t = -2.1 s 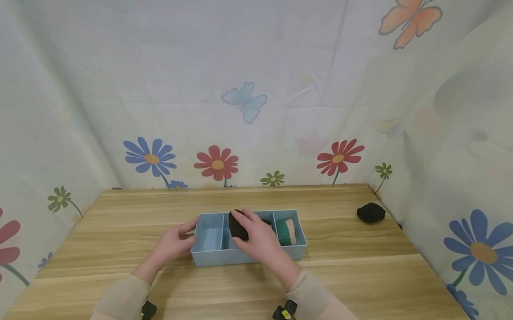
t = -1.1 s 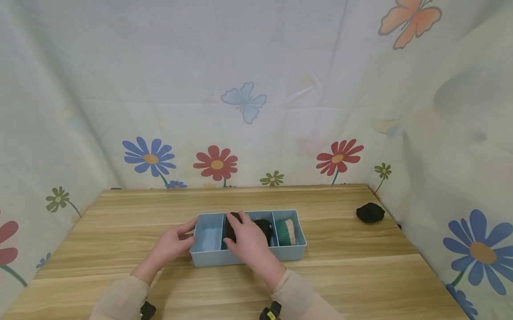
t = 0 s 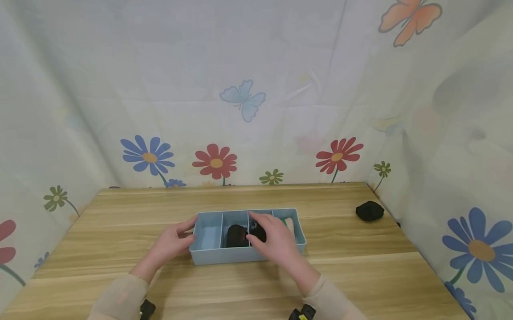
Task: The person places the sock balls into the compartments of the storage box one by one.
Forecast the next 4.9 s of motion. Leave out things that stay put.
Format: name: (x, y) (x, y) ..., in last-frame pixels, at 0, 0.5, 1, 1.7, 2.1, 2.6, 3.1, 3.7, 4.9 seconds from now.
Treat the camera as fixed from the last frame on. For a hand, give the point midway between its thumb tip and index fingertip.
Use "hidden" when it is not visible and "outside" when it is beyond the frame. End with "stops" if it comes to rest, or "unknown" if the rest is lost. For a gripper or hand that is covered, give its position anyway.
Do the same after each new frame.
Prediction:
right hand: (244, 222) (259, 218) (279, 214) (302, 209) (319, 206) (341, 199) (350, 197) (355, 196) (357, 203)

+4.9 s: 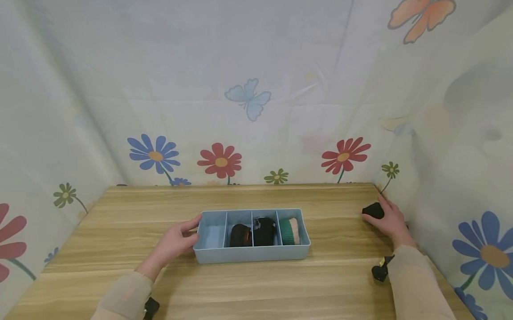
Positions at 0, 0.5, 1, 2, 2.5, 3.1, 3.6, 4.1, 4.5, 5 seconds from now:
plain black sock ball: (374, 212) (373, 212) (372, 212) (354, 207) (342, 205) (322, 199) (304, 198) (283, 202) (267, 207) (252, 218)
right hand: (363, 204) (364, 206) (363, 208) (343, 204) (330, 202) (312, 196) (293, 196) (273, 201) (258, 205) (241, 215)

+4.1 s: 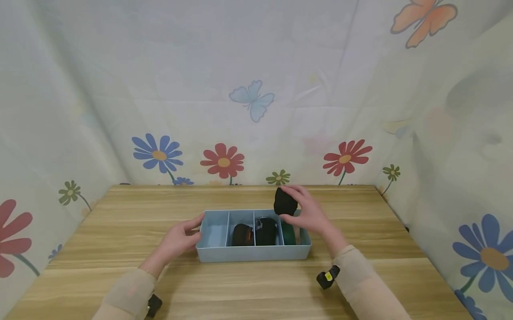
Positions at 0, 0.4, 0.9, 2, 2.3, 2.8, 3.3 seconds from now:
plain black sock ball: (285, 203) (269, 207) (254, 217) (218, 224) (215, 226) (214, 232) (215, 236)
right hand: (275, 201) (260, 205) (244, 214) (209, 222) (206, 224) (206, 225) (218, 225)

